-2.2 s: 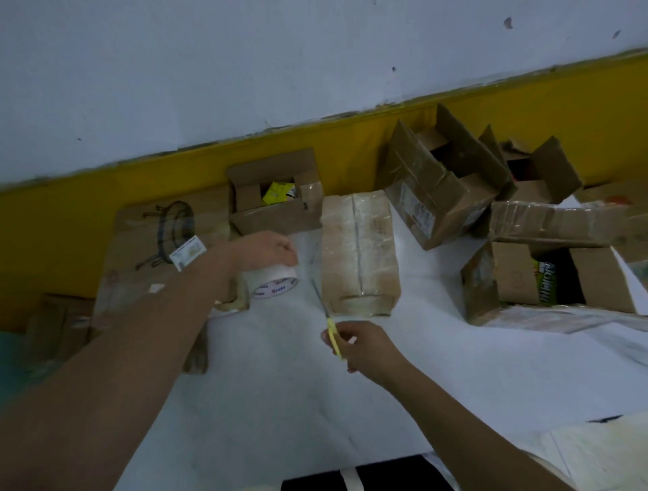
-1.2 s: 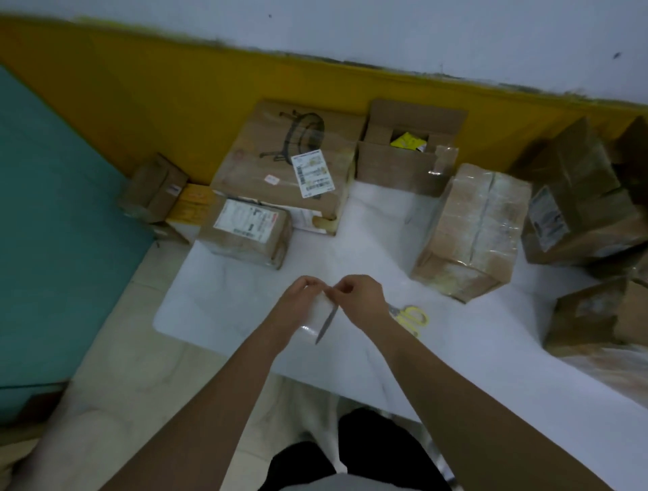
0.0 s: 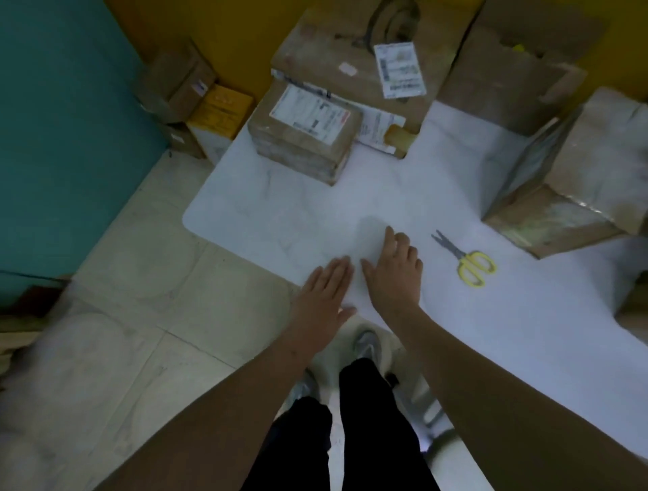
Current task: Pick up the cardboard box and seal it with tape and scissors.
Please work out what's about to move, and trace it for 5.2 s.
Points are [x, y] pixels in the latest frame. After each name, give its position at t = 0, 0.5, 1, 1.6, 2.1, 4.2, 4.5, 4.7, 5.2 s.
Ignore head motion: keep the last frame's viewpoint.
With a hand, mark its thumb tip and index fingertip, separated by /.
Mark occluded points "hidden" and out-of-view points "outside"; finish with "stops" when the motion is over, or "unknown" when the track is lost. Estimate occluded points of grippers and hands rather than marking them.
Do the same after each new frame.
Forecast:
taped cardboard box with red-stamped label: [577, 177] [577, 177] [579, 169] outside outside [472, 132] [465, 139] [452, 150] [492, 117]
small cardboard box with yellow packet inside: [516, 71] [516, 71] [516, 71] [516, 71] [516, 71] [516, 71] [516, 71] [519, 59] [628, 177]
left hand: [354, 304]/[344, 267] [527, 192]/[502, 155] [569, 162]/[539, 150] outside/[626, 87] outside [457, 115]/[440, 109] [439, 134]/[429, 128] [432, 145]/[391, 154] [497, 142]/[488, 143]
right hand: [365, 258]/[392, 230] [631, 224]/outside [641, 171]/[585, 194] outside outside [534, 119]/[521, 135] [545, 95]/[580, 59] [532, 93]/[541, 70] [604, 143]/[599, 153]

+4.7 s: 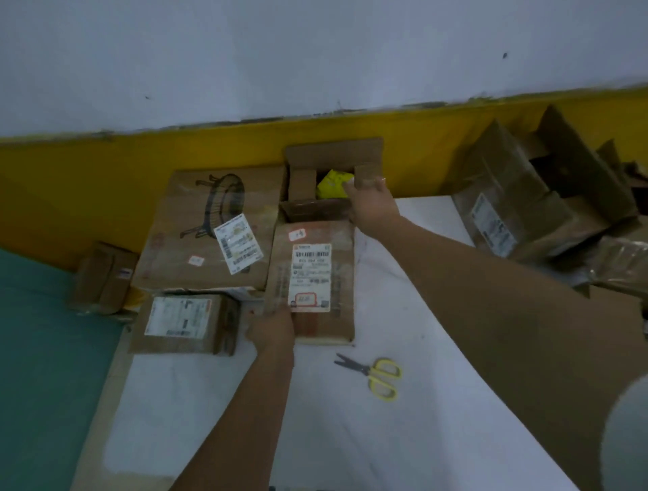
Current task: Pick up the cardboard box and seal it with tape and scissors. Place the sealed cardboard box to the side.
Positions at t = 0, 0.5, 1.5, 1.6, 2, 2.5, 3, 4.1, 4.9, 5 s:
roll of clear packing tape: hidden hidden hidden hidden hidden hidden hidden outside [362, 434] [373, 431]
taped cardboard box with red-stamped label: [314, 281] [325, 249] [318, 202] stops
small cardboard box with yellow packet inside: [332, 185] [454, 254] [435, 264] [437, 275] [403, 316] [391, 292] stops
left hand: [285, 298]/[262, 313] [330, 279]/[330, 274] [396, 299]/[410, 292] [399, 324]/[413, 315] [389, 327]/[381, 303] [359, 371]/[360, 347] [305, 346]/[304, 324] [251, 466]/[252, 471] [360, 422]/[383, 430] [373, 415]/[396, 422]
right hand: [350, 212]/[350, 190] [413, 244]/[416, 250] [383, 284]/[403, 295] [410, 304]/[418, 312] [437, 324]/[432, 317] [461, 376]/[446, 363] [362, 369]/[363, 347] [272, 463]/[284, 469] [385, 371]/[373, 367] [398, 368]/[388, 350]

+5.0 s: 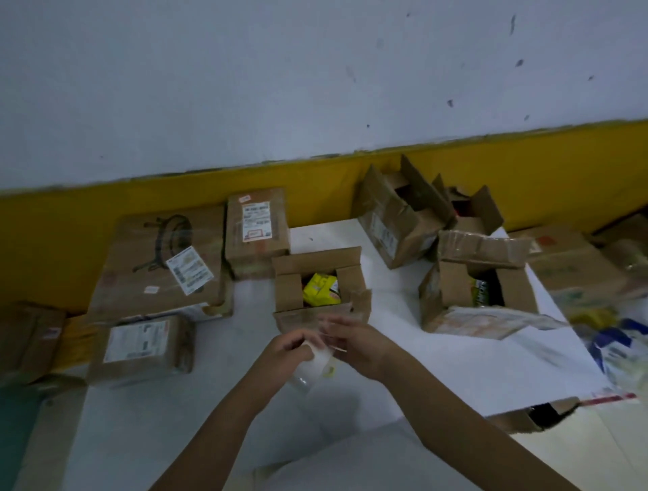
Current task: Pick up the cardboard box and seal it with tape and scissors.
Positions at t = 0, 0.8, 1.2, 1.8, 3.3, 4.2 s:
roll of clear packing tape: [311, 368] [346, 341] [366, 364] [364, 360] [358, 362] [356, 359]
left hand: [308, 354]/[322, 351] [357, 310]/[359, 307] [372, 332]/[361, 332] [359, 310]/[370, 326] [350, 334]/[358, 334] [357, 333]/[363, 328]
right hand: [323, 326]/[317, 319] [366, 278]/[352, 276] [365, 297]/[362, 293] [371, 327]/[360, 328] [347, 312]/[333, 308] [335, 322]/[336, 325]

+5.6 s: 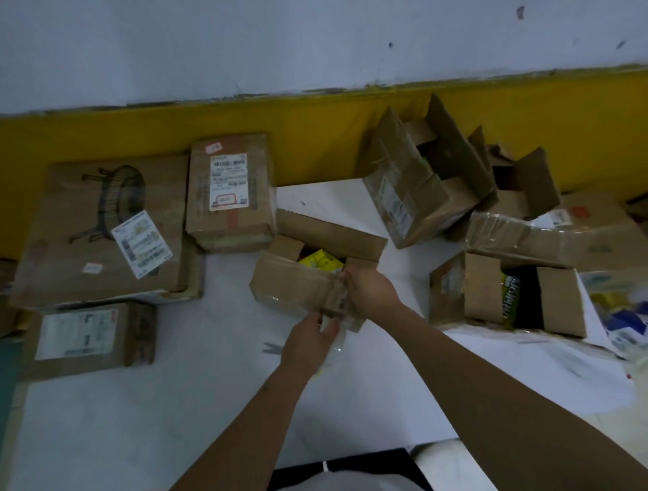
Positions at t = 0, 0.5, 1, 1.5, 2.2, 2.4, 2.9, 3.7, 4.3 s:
roll of clear packing tape: [332, 344] [346, 302] [339, 306] [339, 306] [347, 308] [339, 323] [336, 323] [323, 343] [281, 409]
yellow-handled scissors: [281, 351] [281, 351] [306, 364] [332, 344] [349, 269] [349, 268] [377, 325] [379, 336] [359, 350]
small cardboard box with yellow packet inside: [318, 273] [338, 239] stops
left hand: [335, 318]/[329, 330] [339, 280]/[345, 298] [273, 394]/[274, 373] [273, 334]/[266, 315] [354, 298]/[346, 291] [344, 304]/[343, 303] [348, 300]/[346, 291] [334, 316]/[333, 319] [278, 383]/[286, 382]
right hand: [347, 281]/[346, 280] [347, 271]/[364, 245] [319, 374]/[315, 357] [340, 356]/[344, 346] [343, 285]/[347, 280] [341, 284]/[348, 284] [372, 332]/[386, 339] [375, 352]/[390, 319] [302, 359]/[314, 361]

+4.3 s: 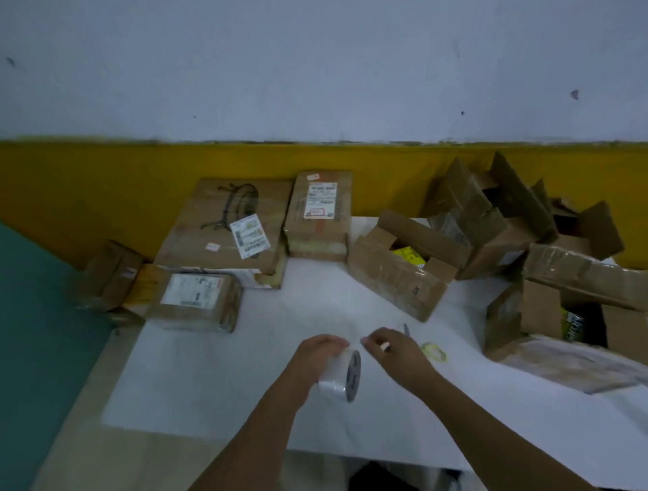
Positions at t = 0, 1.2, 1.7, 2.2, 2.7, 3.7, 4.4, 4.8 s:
roll of clear packing tape: [340, 374] [257, 457] hidden hidden hidden hidden hidden hidden
left hand: [340, 350]/[349, 348] [250, 437]/[210, 420] [253, 431]/[253, 424] [349, 318]/[349, 321] [401, 286]/[401, 304] [389, 276]/[388, 265] [390, 274]/[360, 272] [286, 327]/[283, 333]
right hand: [363, 337]/[372, 345] [250, 422]/[263, 426] [266, 405]/[284, 379] [392, 316]/[403, 288] [407, 302]/[406, 308] [416, 285]/[426, 261] [412, 284]/[423, 260] [345, 326]/[345, 297]

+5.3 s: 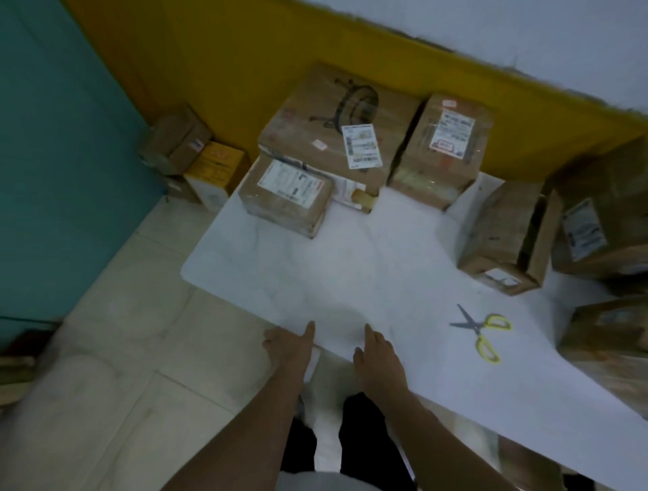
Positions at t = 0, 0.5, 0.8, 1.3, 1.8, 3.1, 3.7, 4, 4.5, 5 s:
roll of clear packing tape: [310, 364] [311, 346] [387, 302] [548, 237] [553, 203] [537, 218] [501, 287] [486, 287] [497, 264] [491, 255]
small cardboard box with yellow packet inside: [511, 236] [511, 236] [511, 236] [511, 236] [511, 236] [512, 238] [509, 236] [508, 236] [535, 212] [542, 198]
left hand: [314, 322]/[273, 331] [327, 317]/[317, 325] [410, 275]/[402, 279] [568, 222]/[559, 215] [571, 193]/[550, 197] [555, 206]/[537, 214] [518, 260]/[492, 269] [505, 263]/[476, 282] [514, 242]/[501, 263] [512, 233]/[485, 238]
right hand: [358, 344]/[369, 321] [346, 326]/[341, 342] [405, 271]/[396, 278] [568, 205]/[566, 209] [542, 185]/[539, 189] [529, 191]/[529, 193] [527, 191]/[528, 194] [527, 190]/[527, 193] [516, 226]/[525, 206] [522, 234]/[527, 221]

